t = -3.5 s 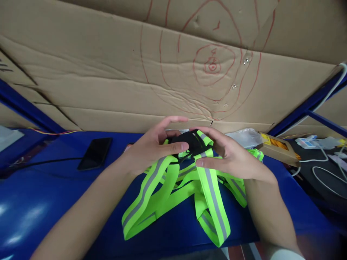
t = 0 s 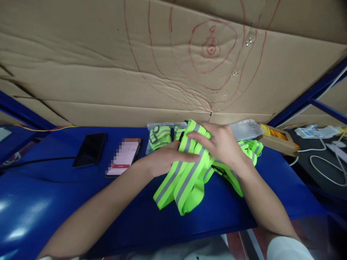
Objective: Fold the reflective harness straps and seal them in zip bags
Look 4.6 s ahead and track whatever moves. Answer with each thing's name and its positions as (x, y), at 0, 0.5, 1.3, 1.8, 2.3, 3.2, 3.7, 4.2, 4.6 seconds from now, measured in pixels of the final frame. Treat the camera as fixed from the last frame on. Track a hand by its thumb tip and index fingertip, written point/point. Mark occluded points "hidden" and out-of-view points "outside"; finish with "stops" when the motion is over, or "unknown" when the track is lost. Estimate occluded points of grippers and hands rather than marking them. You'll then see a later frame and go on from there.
neon green reflective harness: (187, 166) (193, 160) (193, 172) (226, 135) (242, 131) (264, 124) (252, 120) (241, 121) (194, 148)
left hand: (204, 160)/(203, 152) (206, 174)/(214, 178) (201, 173)/(199, 169) (205, 158)/(206, 149) (199, 166)/(206, 148) (196, 172)/(196, 164) (176, 165)/(186, 147) (179, 172)/(187, 153) (201, 169)/(198, 113)
right hand: (187, 136)/(189, 132) (199, 123)/(194, 133) (182, 158)/(178, 137) (232, 116)/(230, 100) (278, 97)/(251, 96) (346, 60)/(289, 73) (324, 68)/(287, 77) (268, 94)/(257, 107) (190, 153)/(185, 127)

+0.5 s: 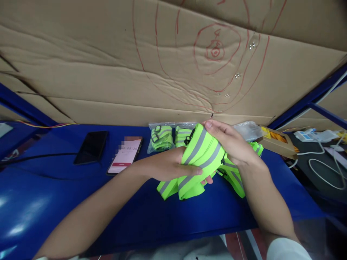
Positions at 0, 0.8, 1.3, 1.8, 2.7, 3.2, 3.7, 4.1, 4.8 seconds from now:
neon green reflective harness: (196, 159) (196, 171) (228, 135) (245, 132) (267, 125) (254, 122) (244, 123) (198, 148) (195, 151)
left hand: (209, 173)/(216, 178) (204, 172)/(202, 169) (207, 158)/(209, 149) (201, 165)/(208, 148) (198, 172)/(198, 164) (179, 164)/(188, 147) (180, 171)/(188, 153) (204, 169)/(202, 113) (207, 170)/(207, 165)
right hand: (204, 123)/(197, 133) (185, 157)/(182, 137) (236, 117)/(234, 101) (281, 100)/(254, 99) (346, 67)/(292, 77) (326, 74)/(290, 82) (271, 97)/(259, 109) (194, 152)/(190, 127) (193, 145)/(190, 119)

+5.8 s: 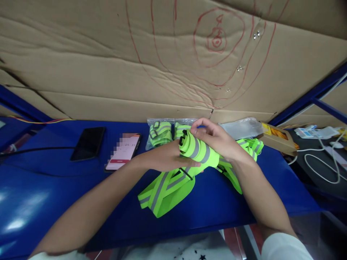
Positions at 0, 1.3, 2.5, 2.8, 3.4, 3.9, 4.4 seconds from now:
neon green reflective harness: (192, 157) (192, 157) (206, 137) (202, 133) (200, 141) (200, 136) (196, 148)
left hand: (202, 166)/(204, 163) (203, 163)/(199, 162) (201, 163)/(205, 156) (204, 156)/(204, 127) (205, 150)/(203, 150) (199, 154)/(198, 153) (204, 161)/(205, 162)
right hand: (191, 131)/(189, 133) (194, 127)/(192, 126) (208, 124)/(209, 110) (199, 132)/(197, 111) (194, 132)/(195, 112) (195, 131)/(200, 124) (192, 124)/(194, 127)

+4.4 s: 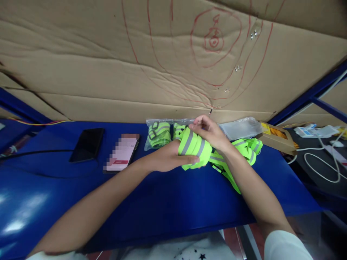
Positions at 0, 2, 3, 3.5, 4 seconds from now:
neon green reflective harness: (194, 148) (189, 129) (177, 172) (179, 177) (174, 167)
clear zip bag: hidden hidden (233, 131) (185, 145) (181, 139)
left hand: (202, 161)/(203, 163) (190, 126)/(195, 120) (179, 172)/(179, 159) (184, 176)/(179, 160) (178, 164)/(175, 156)
right hand: (190, 124)/(192, 127) (194, 125)/(192, 123) (225, 133)/(225, 133) (195, 164)/(189, 162) (191, 170)/(185, 164)

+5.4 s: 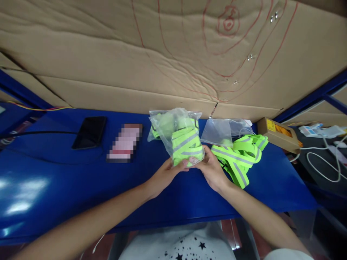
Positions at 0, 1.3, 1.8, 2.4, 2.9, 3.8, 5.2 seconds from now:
neon green reflective harness: (187, 144) (180, 185) (174, 185) (165, 183) (164, 182) (167, 180) (174, 198)
clear zip bag: (181, 135) (180, 178) (174, 178) (166, 176) (167, 174) (169, 173) (174, 192)
left hand: (189, 159)/(192, 154) (184, 164)/(188, 152) (176, 148)/(185, 155) (173, 143)/(182, 153) (172, 144)/(182, 150) (172, 142)/(180, 147) (191, 177)/(192, 163)
right hand: (189, 161)/(194, 150) (200, 154)/(201, 155) (199, 168)/(198, 162) (193, 175)/(184, 167) (198, 166)/(201, 162) (195, 160)/(200, 166) (192, 171)/(194, 171)

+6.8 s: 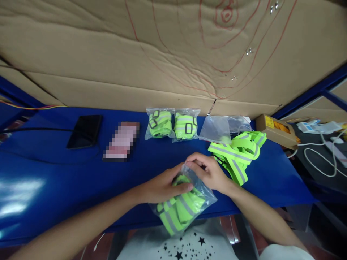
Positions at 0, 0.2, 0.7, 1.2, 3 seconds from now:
neon green reflective harness: (182, 206) (193, 186) (185, 151) (170, 118) (171, 119)
clear zip bag: (184, 201) (196, 182) (189, 144) (169, 111) (171, 112)
neon green reflective harness: (233, 156) (233, 156) (233, 156) (234, 161) (217, 195)
right hand: (188, 165)/(187, 167) (203, 153)/(199, 154) (224, 137)/(215, 135) (221, 141)/(218, 135) (245, 196)/(229, 183)

